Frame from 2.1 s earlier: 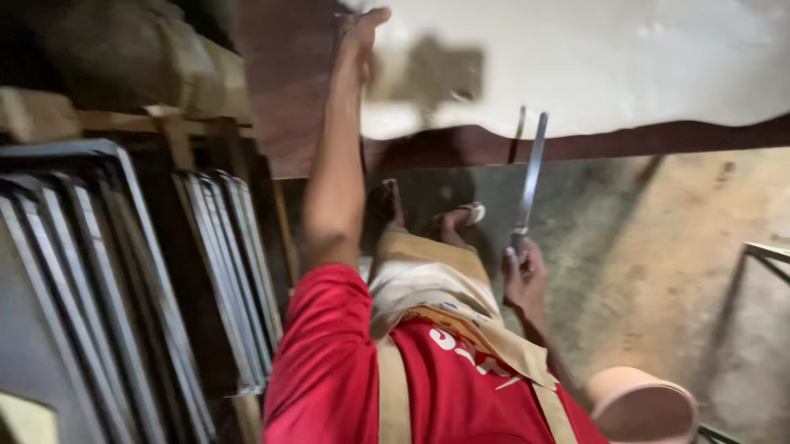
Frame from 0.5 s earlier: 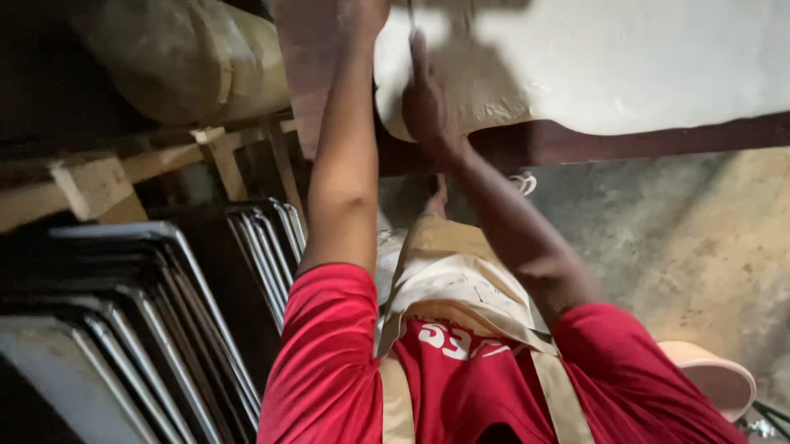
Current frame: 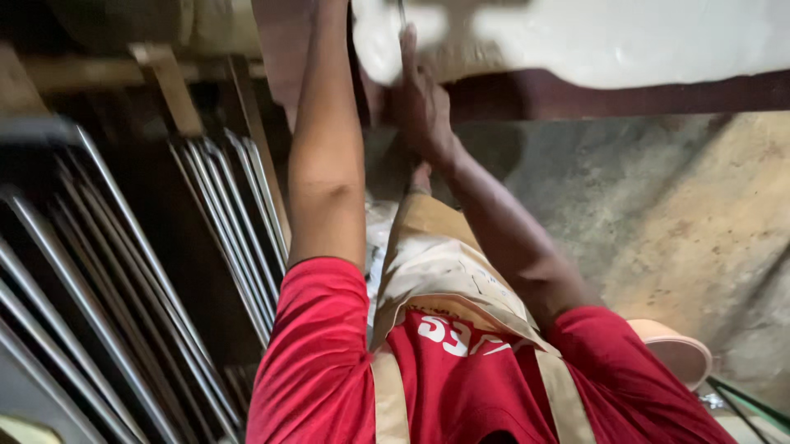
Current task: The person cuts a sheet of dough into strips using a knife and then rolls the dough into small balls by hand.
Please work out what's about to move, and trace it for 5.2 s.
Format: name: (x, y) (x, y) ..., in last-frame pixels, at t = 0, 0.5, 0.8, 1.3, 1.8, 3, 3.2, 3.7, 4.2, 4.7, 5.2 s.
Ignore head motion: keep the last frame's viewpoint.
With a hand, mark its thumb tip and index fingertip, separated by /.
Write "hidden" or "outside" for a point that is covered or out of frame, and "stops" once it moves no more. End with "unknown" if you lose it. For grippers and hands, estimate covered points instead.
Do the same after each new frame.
long knife: (402, 17) (411, 158) (445, 57) outside (454, 133) (506, 96) outside (529, 24) (564, 37) outside (535, 145)
right hand: (408, 84)/(411, 30) (430, 223)/(434, 186) (448, 131)/(460, 86) outside (466, 212)/(473, 175) (500, 182)/(515, 143) (522, 38)/outside (515, 104)/(535, 56) (544, 130)/(566, 89) outside (527, 213)/(544, 178)

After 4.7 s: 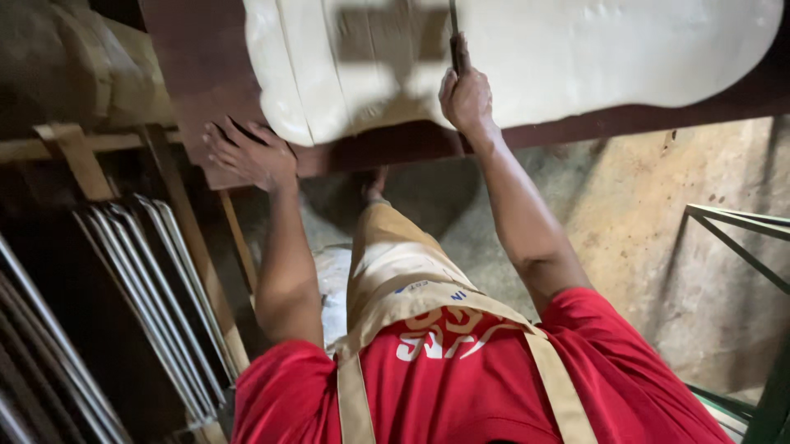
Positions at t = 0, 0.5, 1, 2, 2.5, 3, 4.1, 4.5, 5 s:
long knife: (454, 25) (452, 186) (487, 45) (500, 170) outside (500, 91) outside (541, 137) (596, 38)
left hand: (247, 125)/(223, 117) (326, 133)/(327, 136) (458, 133)/(461, 113) (457, 128)/(458, 103) (480, 130)/(486, 112) (474, 113)/(476, 97) (502, 115)/(512, 92) (508, 100)/(513, 86) (544, 102)/(552, 85)
right hand: (453, 74)/(463, 33) (457, 244)/(465, 213) (481, 106)/(493, 70) (497, 231)/(509, 204) (498, 55)/(508, 33) (495, 152)/(506, 119) (531, 32)/outside (536, 192)/(550, 161) (584, 116)/(600, 81)

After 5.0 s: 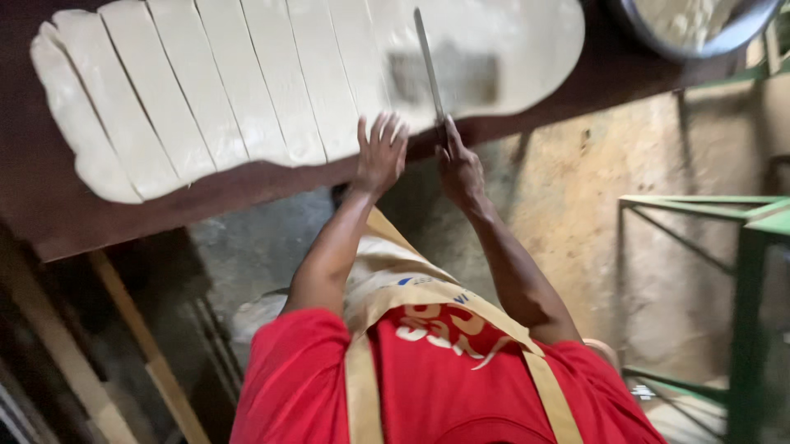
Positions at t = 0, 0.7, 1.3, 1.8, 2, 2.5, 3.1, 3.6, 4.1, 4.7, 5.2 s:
long knife: (432, 80) (426, 102) (471, 89) (439, 14) (449, 64) (505, 146) outside (505, 155) (539, 53) (515, 26) (569, 144)
left hand: (410, 140)/(411, 124) (401, 133)/(404, 119) (441, 126)/(444, 104) (433, 131)/(439, 110) (432, 119)/(435, 103) (457, 116)/(461, 93) (461, 118)/(462, 93) (458, 111)/(464, 87) (506, 105)/(509, 84) (500, 110)/(500, 87) (524, 104)/(530, 73)
right hand: (442, 148)/(447, 117) (436, 155)/(438, 120) (479, 152)/(487, 118) (438, 51)/(446, 11) (459, 120)/(460, 82) (508, 206)/(520, 176) (464, 38)/(476, 2) (513, 207)/(520, 176) (539, 124)/(550, 89) (518, 80)/(529, 44) (575, 202)/(581, 172)

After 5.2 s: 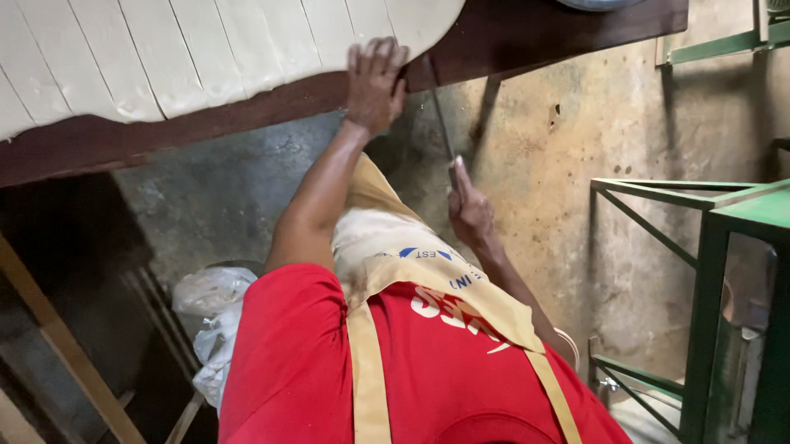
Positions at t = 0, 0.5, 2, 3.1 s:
long knife: (442, 123) outside outside (403, 184)
left hand: (404, 80)/(401, 43) (417, 74)/(419, 49) (412, 65)/(407, 47) (444, 210)/(432, 223)
right hand: (450, 187)/(457, 155) (424, 19)/outside (443, 9)/outside (451, 223)/(443, 189)

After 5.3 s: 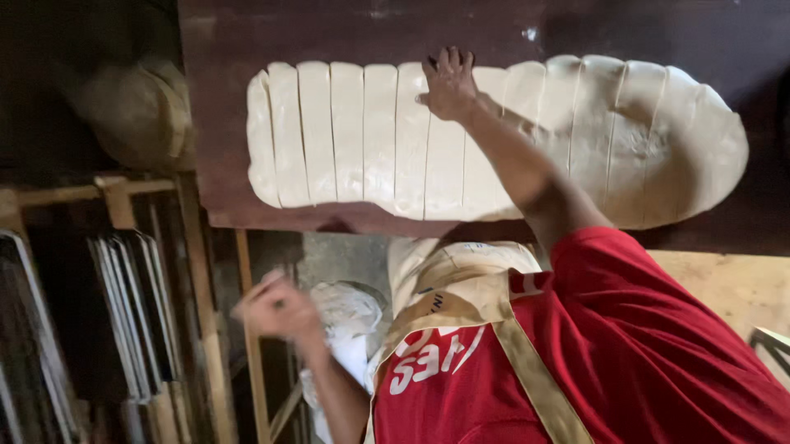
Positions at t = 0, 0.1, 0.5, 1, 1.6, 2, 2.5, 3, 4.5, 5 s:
dough strip: (411, 142) (415, 147) (416, 175) (415, 194) (406, 195) (386, 156) (402, 44) (384, 42) (367, 207) (341, 212)
left hand: (259, 290)/(256, 302) (327, 248)/(333, 260) (422, 176)/(407, 145) (381, 238)/(382, 215) (371, 219)/(372, 212) (342, 172)/(343, 171) (374, 69)/(340, 38) (349, 65)/(321, 33) (468, 236)/(458, 224) (453, 236)/(453, 225)
right hand: (417, 100)/(425, 61) (418, 105)/(424, 72) (425, 187)/(417, 176) (456, 230)/(468, 184) (447, 209)/(444, 176) (455, 159)/(461, 119) (441, 74)/(453, 31) (453, 56)/(455, 9) (450, 208)/(449, 208) (433, 229)/(460, 219)

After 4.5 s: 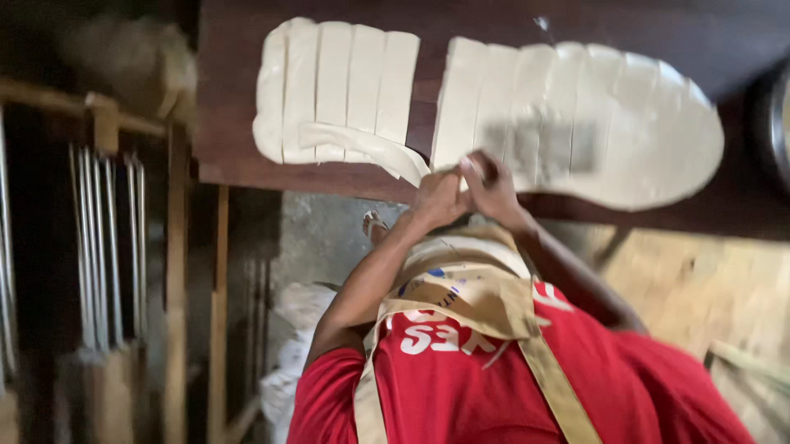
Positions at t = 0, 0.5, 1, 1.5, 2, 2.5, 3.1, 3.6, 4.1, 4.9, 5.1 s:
dough strip: (380, 150) (361, 148) (374, 148) (382, 148) (385, 160) (377, 152) (377, 149) (385, 160) (374, 134) (372, 152) (367, 144)
small dough ball: hidden hidden hidden (488, 151) (478, 77) outside stops
small dough ball: hidden hidden hidden hidden hidden (463, 145) (479, 76) (493, 17) stops
small dough ball: hidden hidden hidden hidden hidden hidden hidden hidden (460, 124) (473, 24) (473, 24)
left hand: (473, 192)/(463, 184) (465, 180)/(464, 172) (464, 174)/(463, 162) (481, 171)/(474, 166) (488, 169)/(476, 124) (469, 168)/(466, 159) (482, 171)/(477, 163) (459, 165)/(446, 160) (461, 150)/(456, 131) (445, 170)/(442, 158) (453, 151)/(449, 138)
right hand: (462, 158)/(459, 162) (446, 172)/(472, 166) (460, 142)/(465, 152) (480, 136)/(485, 145) (487, 95)/(503, 75) (465, 135)/(468, 141) (485, 109)/(528, 69) (474, 124)/(468, 122) (453, 110)/(459, 130) (448, 120)/(448, 128) (443, 117)/(450, 131)

